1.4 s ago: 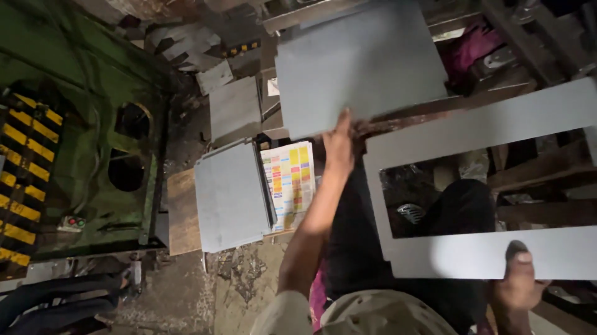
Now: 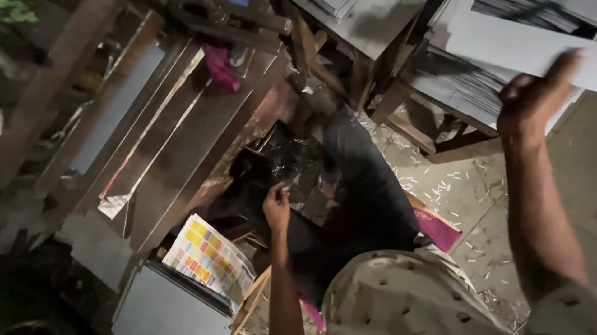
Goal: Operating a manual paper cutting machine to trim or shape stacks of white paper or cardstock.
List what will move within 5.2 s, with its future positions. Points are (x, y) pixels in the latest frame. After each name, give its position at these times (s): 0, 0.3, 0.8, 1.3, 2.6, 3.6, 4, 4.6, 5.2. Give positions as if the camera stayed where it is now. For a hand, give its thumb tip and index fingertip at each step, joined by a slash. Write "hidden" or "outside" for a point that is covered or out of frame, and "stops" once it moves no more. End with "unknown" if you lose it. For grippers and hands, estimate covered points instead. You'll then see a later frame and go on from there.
grey notched cardstock sheet: (527, 33) (502, 24) (502, 24) (502, 24) (502, 24) (502, 24) (502, 24) (502, 24) hidden
grey notched cardstock sheet: (117, 107) (117, 107) hidden hidden (75, 114) (308, 143) (326, 131) (368, 89) (485, 31)
grey notched cardstock sheet: (173, 307) (173, 307) (173, 307) outside (195, 283) (96, 144) (66, 121) (83, 132) (83, 132)
left hand: (284, 188)/(282, 184) (283, 194)/(281, 191) (283, 188)/(279, 184) (175, 316)/outside (203, 332)/(201, 320) (121, 180)/(114, 174) (75, 126)/(90, 128) (233, 179)/(243, 177) (286, 197)/(285, 193)
right hand: (569, 65)/(537, 74) (474, 70)/(484, 66) unknown

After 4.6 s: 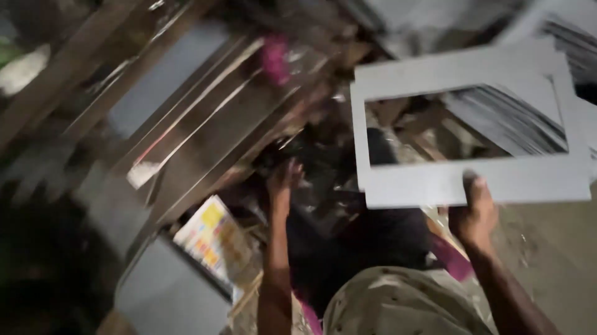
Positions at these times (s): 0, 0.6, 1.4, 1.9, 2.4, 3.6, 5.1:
grey notched cardstock sheet: (466, 126) outside outside outside hidden hidden hidden
grey notched cardstock sheet: (166, 82) (166, 82) (166, 82) (166, 82) (166, 82) (166, 82) (388, 127)
grey notched cardstock sheet: (168, 293) (168, 293) (168, 293) (168, 293) (168, 293) (231, 223) (196, 56)
left hand: (290, 163)/(297, 164) (325, 197)/(323, 193) (333, 192)/(331, 187) (318, 191)/(315, 186) (219, 225)/(208, 223) (188, 299)/(185, 286) (191, 84)/(201, 101)
right hand: (469, 185)/(456, 181) (523, 164)/(515, 174) unknown

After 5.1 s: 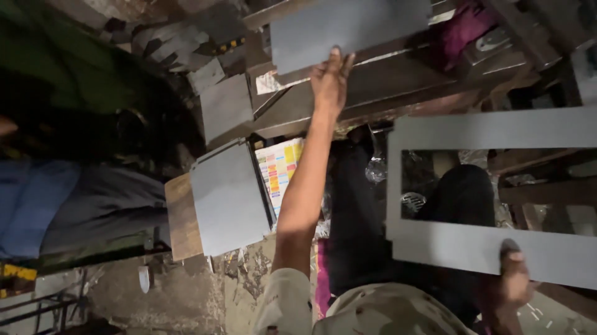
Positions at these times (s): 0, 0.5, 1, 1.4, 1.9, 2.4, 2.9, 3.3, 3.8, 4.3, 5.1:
grey notched cardstock sheet: (504, 191) (526, 217) outside outside hidden hidden hidden hidden hidden hidden hidden
grey notched cardstock sheet: (350, 30) (343, 27) (343, 27) (343, 27) (343, 27) (343, 27) (343, 27) (343, 27) (342, 14) (443, 161) (460, 180)
grey notched cardstock sheet: (229, 198) (229, 198) (229, 198) (229, 198) (229, 198) (190, 226) (197, 213) (227, 187) (286, 181) (314, 111) outside
left hand: (335, 53)/(334, 72) (372, 70)/(379, 66) (378, 183)/(382, 179) (383, 189)/(385, 185) (401, 203)/(400, 197) (234, 199)/(187, 204) (217, 219)/(206, 213) (206, 232)/(207, 225) (265, 218)/(270, 207) (307, 170)/(302, 155) (333, 5)/(341, 14)
right hand: (486, 314)/(497, 306) (499, 280)/(507, 270) outside outside unknown

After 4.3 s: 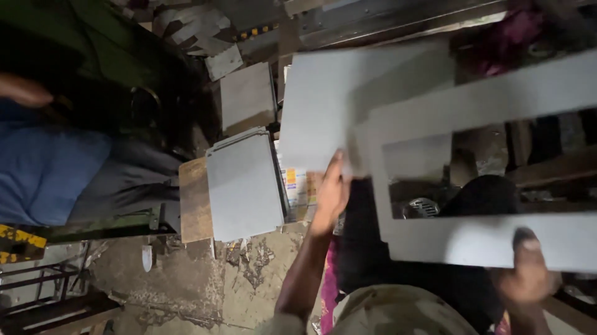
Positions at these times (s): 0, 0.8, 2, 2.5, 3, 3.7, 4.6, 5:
grey notched cardstock sheet: (499, 167) (519, 190) outside outside hidden hidden hidden hidden
grey notched cardstock sheet: (359, 107) outside outside stops
grey notched cardstock sheet: (243, 186) (243, 186) (243, 186) (243, 186) (243, 186) (232, 194) (253, 206) (264, 179)
left hand: (347, 168)/(342, 152) outside/(399, 2) (410, 187)/(411, 184) (409, 190)/(408, 186) (336, 187)/(335, 175) (273, 183)/(240, 178) (288, 207)/(261, 196) (241, 193)/(241, 204)
right hand: (491, 245)/(508, 231) (511, 259)/(523, 252) outside outside (447, 218)/(458, 207) (425, 213)/(427, 208) (435, 217)/(435, 213) (453, 213)/(454, 216)

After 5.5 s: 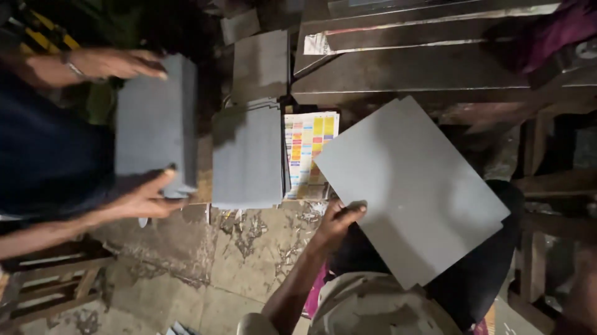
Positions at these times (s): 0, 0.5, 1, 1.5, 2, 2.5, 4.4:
grey notched cardstock sheet: outside outside (438, 6) (559, 196) (543, 219) (560, 249) hidden
grey notched cardstock sheet: (410, 191) (390, 180) (367, 176) (413, 69) outside outside hidden
left hand: (362, 209)/(363, 202) (354, 210)/(356, 213) (343, 208)/(345, 211) (380, 139)/(378, 122) outside/(427, 13) (483, 36)/(498, 40) (419, 207)/(422, 198)

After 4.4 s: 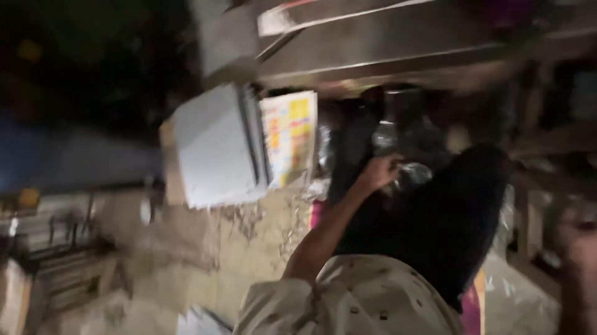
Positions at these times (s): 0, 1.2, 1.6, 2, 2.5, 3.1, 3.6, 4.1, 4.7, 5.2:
left hand: (400, 167)/(402, 157) (415, 174)/(418, 164) (430, 170)/(428, 158) (450, 168)/(444, 154) (407, 170)/(412, 165) (397, 176)/(397, 169) (401, 173)/(400, 162) (348, 185)/(343, 174) (236, 192)/(244, 186) (224, 172)/(226, 175)
right hand: (545, 179)/(570, 169) (400, 133)/(408, 118) unknown

